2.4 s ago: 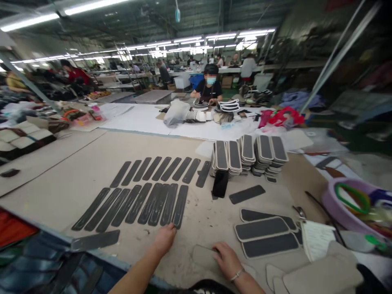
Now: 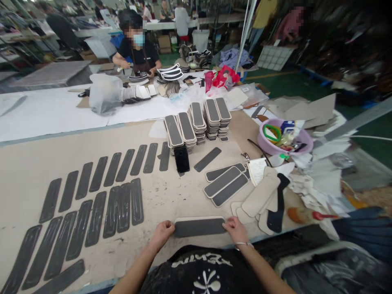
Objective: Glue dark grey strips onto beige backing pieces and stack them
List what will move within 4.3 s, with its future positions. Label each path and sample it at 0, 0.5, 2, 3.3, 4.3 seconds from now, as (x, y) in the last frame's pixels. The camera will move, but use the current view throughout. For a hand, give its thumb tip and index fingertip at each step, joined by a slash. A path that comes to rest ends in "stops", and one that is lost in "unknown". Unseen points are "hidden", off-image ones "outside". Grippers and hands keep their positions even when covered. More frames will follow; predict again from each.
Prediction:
right hand: (224, 224)/(227, 221) (223, 223)/(228, 225) (224, 222)/(227, 224) (203, 233)/(199, 228) (201, 242)/(196, 228)

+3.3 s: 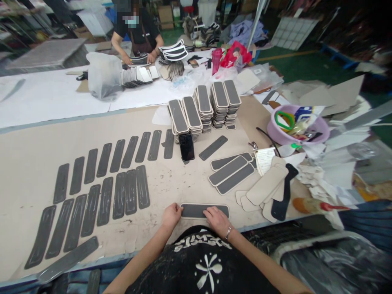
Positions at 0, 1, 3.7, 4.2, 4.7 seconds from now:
dark grey strip: (203, 212) (203, 211) (232, 176) stops
beige backing piece: (203, 212) (204, 211) (232, 176) stops
beige backing piece: (266, 185) (266, 185) (270, 184) (270, 183) (226, 205)
right hand: (207, 218)/(203, 213) (205, 225)/(200, 213) (258, 206)/(257, 187) (258, 202)/(254, 199) (196, 211)/(199, 210)

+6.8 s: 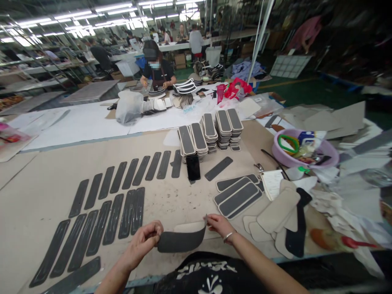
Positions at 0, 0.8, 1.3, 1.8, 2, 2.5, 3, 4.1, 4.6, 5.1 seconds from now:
dark grey strip: (182, 240) (198, 230) (198, 231) (198, 231) (198, 230) (199, 230) (199, 230) (195, 231) (199, 230) (211, 240)
beige backing piece: (190, 229) (190, 229) (190, 229) (197, 230) (197, 229) (198, 229) (199, 229) (196, 231) (200, 230) (211, 240)
left hand: (158, 237)/(157, 239) (171, 232)/(173, 237) (174, 232)/(175, 236) (175, 232)/(174, 236) (174, 232)/(174, 236) (175, 233)/(174, 236) (175, 234)/(174, 236) (174, 231)/(173, 228) unknown
right hand: (205, 218)/(203, 221) (222, 226)/(225, 233) (222, 226)/(225, 234) (222, 225)/(225, 233) (222, 225)/(225, 233) (222, 225)/(225, 234) (222, 225)/(225, 232) (213, 245)/(210, 221) (211, 238)/(213, 222) (235, 236)/(236, 232)

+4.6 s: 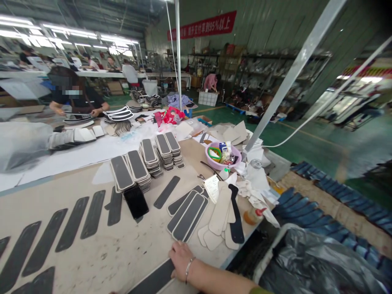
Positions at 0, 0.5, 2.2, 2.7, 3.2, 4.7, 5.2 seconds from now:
dark grey strip: (153, 280) (168, 284) (196, 220) stops
dark grey strip: (42, 283) (42, 283) outside outside outside (145, 288) (146, 287)
beige backing piece: (153, 280) (168, 284) (196, 220) stops
beige backing piece: (220, 210) (220, 210) hidden (152, 292) (162, 284) stops
right hand: (170, 281)/(170, 257) (194, 260)/(194, 254) unknown

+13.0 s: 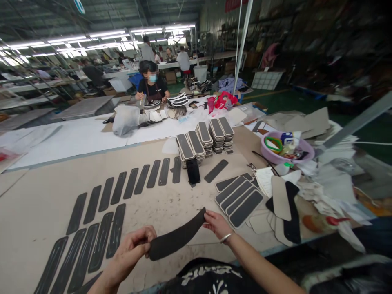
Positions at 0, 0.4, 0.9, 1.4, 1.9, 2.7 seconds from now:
dark grey strip: (179, 238) (193, 239) (197, 236) stops
beige backing piece: (196, 238) (196, 238) (196, 238) (196, 238) (196, 232) (195, 229)
left hand: (152, 243)/(148, 250) (166, 238)/(165, 242) (173, 235)/(173, 240) (173, 234)/(174, 239) (175, 232)/(174, 238) (175, 231)/(176, 235)
right hand: (204, 215)/(200, 216) (220, 237)/(219, 233) (222, 234)/(225, 234) stops

